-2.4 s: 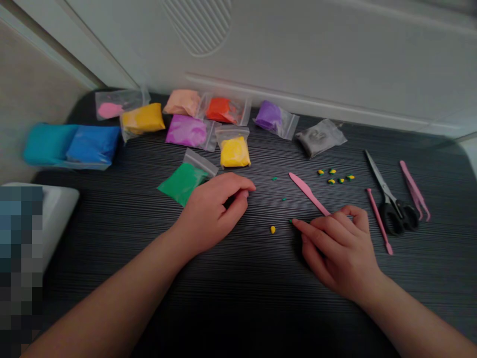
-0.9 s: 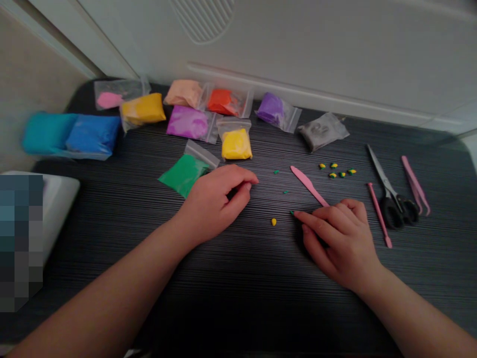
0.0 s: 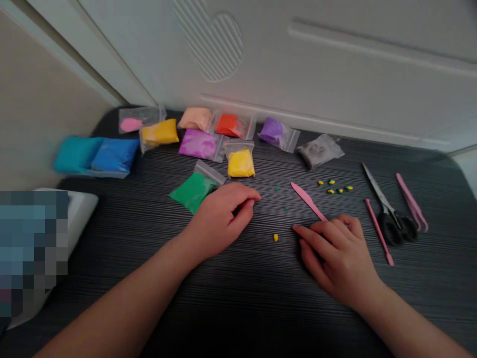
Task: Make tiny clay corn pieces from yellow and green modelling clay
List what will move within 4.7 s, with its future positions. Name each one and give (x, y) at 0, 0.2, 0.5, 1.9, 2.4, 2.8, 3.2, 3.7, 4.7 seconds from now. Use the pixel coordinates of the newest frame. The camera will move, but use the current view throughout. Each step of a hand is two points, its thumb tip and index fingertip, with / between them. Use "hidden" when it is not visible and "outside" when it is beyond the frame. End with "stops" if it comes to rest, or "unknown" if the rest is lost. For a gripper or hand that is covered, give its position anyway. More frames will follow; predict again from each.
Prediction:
right hand: (305, 247)/(294, 232) (304, 247)/(292, 233) (304, 248)/(291, 232) (305, 245)/(295, 230) (304, 246)/(293, 232) (303, 247)/(291, 232) (304, 240)/(296, 228) stops

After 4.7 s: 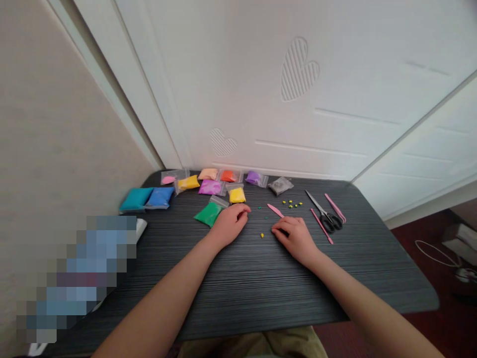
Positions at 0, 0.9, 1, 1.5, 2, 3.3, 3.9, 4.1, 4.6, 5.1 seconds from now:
small green clay leaf: hidden (293, 167) (293, 169) (289, 171) (303, 174) hidden (317, 176) stops
left hand: (246, 214)/(252, 213) (279, 169)/(285, 170) (279, 170)/(285, 169) (282, 174)/(287, 173) (286, 181)/(300, 172) (293, 187)/(316, 174) (294, 189)/(319, 173) (293, 191)/(317, 170) (294, 191)/(315, 175) (297, 188)/(316, 173)
right hand: (276, 230)/(273, 231) (299, 182)/(297, 168) (298, 183)/(296, 167) (295, 181)/(292, 167) (304, 185)/(311, 163) (312, 188)/(317, 171) (315, 185)/(320, 168) (313, 186)/(318, 171) stops

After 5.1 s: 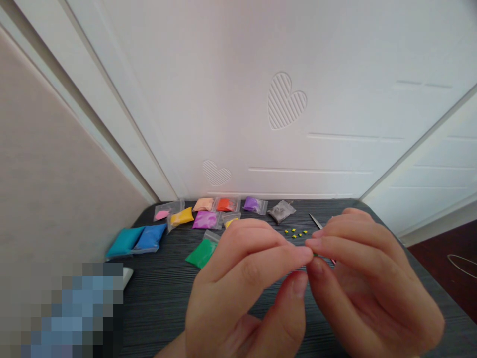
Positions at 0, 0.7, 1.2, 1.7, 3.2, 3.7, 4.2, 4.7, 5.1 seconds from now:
small green clay leaf: (315, 256) (309, 267) (311, 275) hidden (300, 257) (302, 261) (298, 259) (292, 261) (293, 259)
left hand: (288, 269)/(310, 258) (298, 274)/(310, 257) (302, 281)/(314, 272) (305, 289)/(315, 267) (296, 263)/(291, 236) (286, 265)/(286, 243) (290, 265)/(283, 247) (287, 267)/(282, 256) (288, 267)/(288, 249)
right hand: (311, 262)/(314, 251) (308, 268)/(316, 264) (309, 272)/(319, 270) (304, 272)/(315, 259) (302, 269)/(307, 258) (304, 269)/(309, 259) (307, 260)/(306, 260) (302, 263)/(301, 263) (303, 263)/(300, 262)

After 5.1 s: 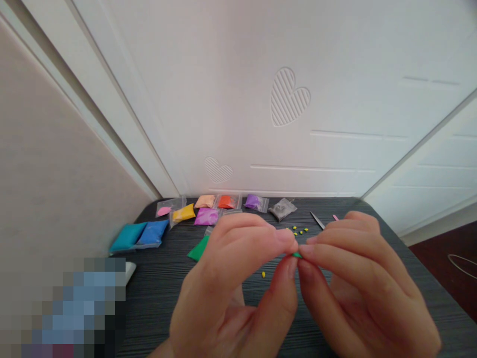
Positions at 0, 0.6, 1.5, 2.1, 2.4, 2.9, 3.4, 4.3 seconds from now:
small green clay leaf: (297, 255) (291, 250) (222, 237) (239, 255) (269, 278) (278, 271) (286, 272) (285, 268)
small yellow clay corn cob: (263, 273) (263, 273) (262, 277) (272, 258) (285, 265) (291, 270) (290, 270) (289, 266)
left hand: (292, 262)/(292, 244) (289, 261)/(287, 242) (224, 237)/(200, 197) (237, 253)/(210, 204) (262, 274)/(258, 246) unknown
right hand: (306, 259)/(304, 258) (307, 263)/(300, 256) (268, 278)/(263, 275) (275, 266)/(275, 256) (294, 270)/(290, 262) (295, 281)/(292, 260) (294, 286)/(288, 257) (290, 277)/(289, 252)

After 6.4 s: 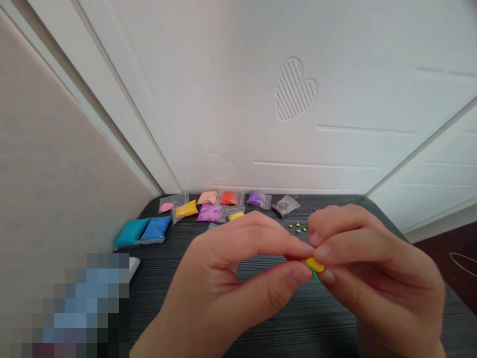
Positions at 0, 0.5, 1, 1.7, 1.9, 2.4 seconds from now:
small green clay leaf: (315, 274) (310, 248) (314, 232) (307, 238) stops
small yellow clay corn cob: (315, 265) (316, 250) (320, 233) (312, 240) stops
left hand: (302, 273)/(323, 258) (307, 251)/(316, 248) (295, 240)/(304, 228) (292, 251)/(305, 242) (284, 248)/(308, 239) (286, 253)/(312, 245)
right hand: (315, 273)/(318, 259) (314, 262)/(314, 242) (324, 238)/(323, 232) (316, 243)/(318, 237) stops

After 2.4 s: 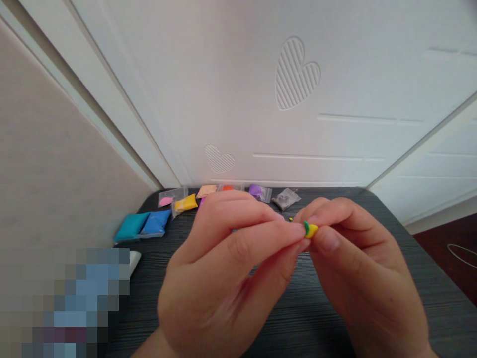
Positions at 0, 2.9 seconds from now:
small green clay leaf: (306, 229) (260, 255)
small yellow clay corn cob: (312, 231) (262, 254)
right hand: (319, 235)/(320, 229) (273, 250)/(270, 253)

